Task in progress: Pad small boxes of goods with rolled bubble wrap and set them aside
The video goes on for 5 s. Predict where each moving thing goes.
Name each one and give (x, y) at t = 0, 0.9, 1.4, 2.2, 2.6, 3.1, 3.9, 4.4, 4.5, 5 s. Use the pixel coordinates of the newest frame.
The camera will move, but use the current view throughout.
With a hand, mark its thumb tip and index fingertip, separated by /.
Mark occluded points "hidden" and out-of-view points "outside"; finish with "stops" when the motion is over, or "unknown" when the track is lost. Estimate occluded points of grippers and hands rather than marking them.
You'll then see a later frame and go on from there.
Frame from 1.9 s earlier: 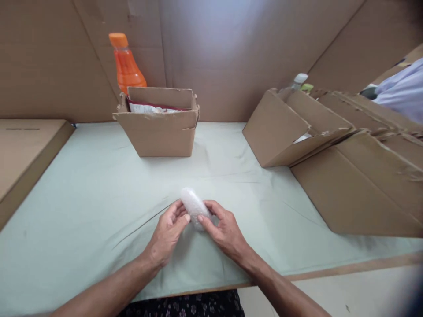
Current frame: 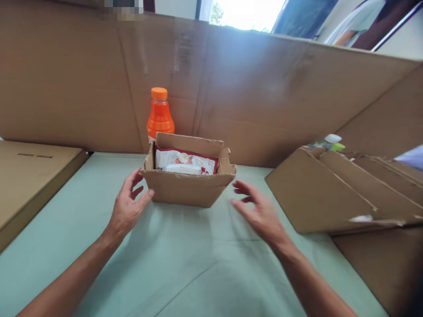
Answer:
small cardboard box of snack bags: (187, 174) (297, 291) outside outside stops
bubble wrap piece: (183, 169) (183, 169) hidden hidden hidden outside (181, 182) stops
bubble wrap piece: hidden hidden hidden hidden hidden hidden hidden hidden (367, 202) (224, 252)
left hand: (153, 186)/(143, 169) (237, 305)/(221, 261) outside/(358, 304) outside outside outside (204, 205)/(202, 200) (214, 221)/(210, 213) (211, 220)/(207, 213) (265, 276)/(250, 249)
right hand: (234, 193)/(233, 181) outside outside unknown

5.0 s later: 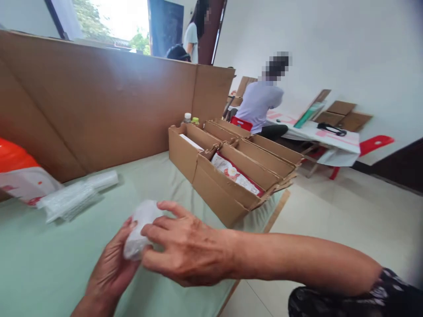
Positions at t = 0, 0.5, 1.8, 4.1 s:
bubble wrap piece: (143, 229) (71, 177) stops
left hand: (138, 223)/(140, 213) (102, 198)/(91, 191) (124, 209)/(119, 201) (138, 174)/(122, 157)
right hand: (157, 241)/(157, 241) (245, 164)/(240, 162) (213, 145)/(209, 145) (237, 130)/(234, 131)

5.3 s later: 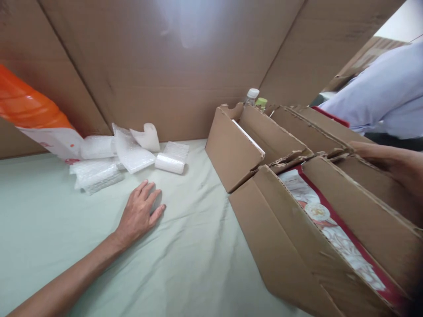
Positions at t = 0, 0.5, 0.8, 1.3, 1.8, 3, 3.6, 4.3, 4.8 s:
small cardboard box of snack bags: (317, 242) (317, 242) (317, 242) (317, 242) (317, 242) (296, 250) outside (68, 204) (71, 198)
bubble wrap piece: (171, 160) (171, 160) (171, 160) (171, 160) (171, 160) (171, 160) (171, 160) (177, 181) (181, 199)
bubble wrap piece: hidden hidden hidden (111, 161) (97, 159) (99, 160) (99, 160) hidden hidden
left hand: (162, 203)/(160, 192) (161, 203)/(161, 193) (160, 202)/(161, 193) (120, 231)/(127, 222) (118, 232)/(126, 225) (99, 248)/(110, 236) outside (46, 248)/(44, 231) (50, 249)/(42, 233)

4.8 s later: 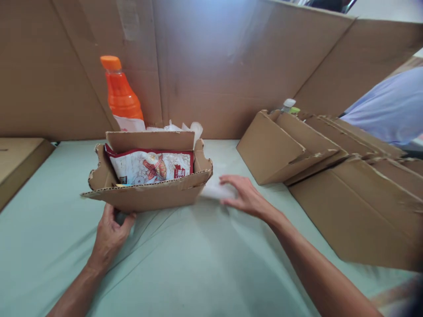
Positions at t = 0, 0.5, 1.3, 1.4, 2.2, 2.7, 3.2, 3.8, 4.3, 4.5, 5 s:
small cardboard box of snack bags: (152, 174) (154, 178) (157, 158) stops
bubble wrap piece: (217, 190) (206, 237) (208, 249) (208, 249) (208, 249) (203, 241) (193, 284) outside (161, 270) (163, 268) (158, 267)
left hand: (135, 211)/(125, 199) (133, 215)/(125, 201) (129, 185)/(125, 173) (129, 187)/(124, 175) (160, 307)/(166, 268) outside/(162, 316) outside outside outside outside (146, 296)/(154, 278)
right hand: (221, 195)/(218, 183) (219, 291)/(205, 267) (185, 182)/(185, 168) (185, 182)/(184, 170) (169, 264)/(160, 243) (226, 219)/(222, 203) (204, 208)/(197, 199) outside (201, 284)/(197, 253) outside/(174, 307) (183, 304)/(175, 290)

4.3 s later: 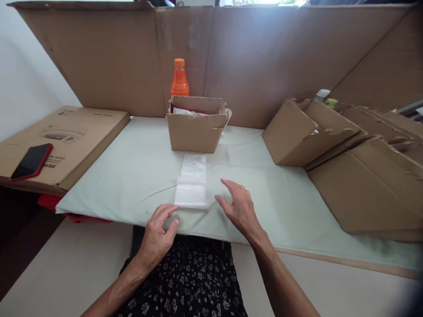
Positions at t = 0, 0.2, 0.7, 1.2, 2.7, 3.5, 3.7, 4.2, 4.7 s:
small cardboard box of snack bags: (196, 127) (196, 127) (196, 127) (196, 127) (196, 127) (196, 127) (196, 127) (220, 125) (167, 140)
bubble wrap piece: (192, 183) (193, 184) (190, 183) (189, 180) (217, 131) (192, 119) stops
left hand: (176, 218)/(179, 208) (176, 213)/(184, 199) (182, 193)/(187, 190) (178, 190)/(182, 182) (185, 132)/(187, 106) (174, 128)/(166, 102) (170, 133)/(162, 120) (191, 138)/(186, 132) (149, 167)/(129, 152)
right hand: (215, 196)/(216, 180) (203, 216)/(197, 199) (203, 199)/(199, 192) (201, 192)/(196, 186) (219, 142)/(214, 137) (221, 104)/(217, 105) (247, 110)/(247, 111) (229, 136)/(232, 136) (184, 143)/(187, 138)

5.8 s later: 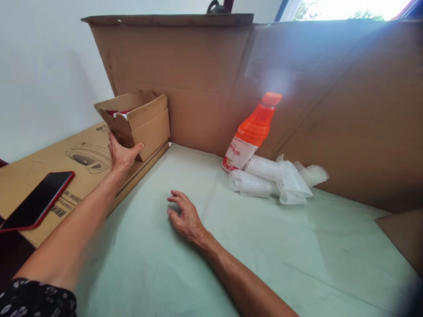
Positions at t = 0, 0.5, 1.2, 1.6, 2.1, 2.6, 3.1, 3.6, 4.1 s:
small cardboard box of snack bags: (137, 125) (157, 133) (197, 149) stops
small cardboard box with white carton: (405, 236) (405, 236) outside (280, 285) (257, 212) (252, 212) (277, 222) stops
bubble wrap piece: (293, 183) (293, 183) (293, 183) (293, 183) (329, 188) (375, 193) outside hidden outside
right hand: (171, 211)/(167, 200) (220, 243)/(216, 238) outside outside (359, 288)/(331, 256) (406, 206)/(382, 207) unknown

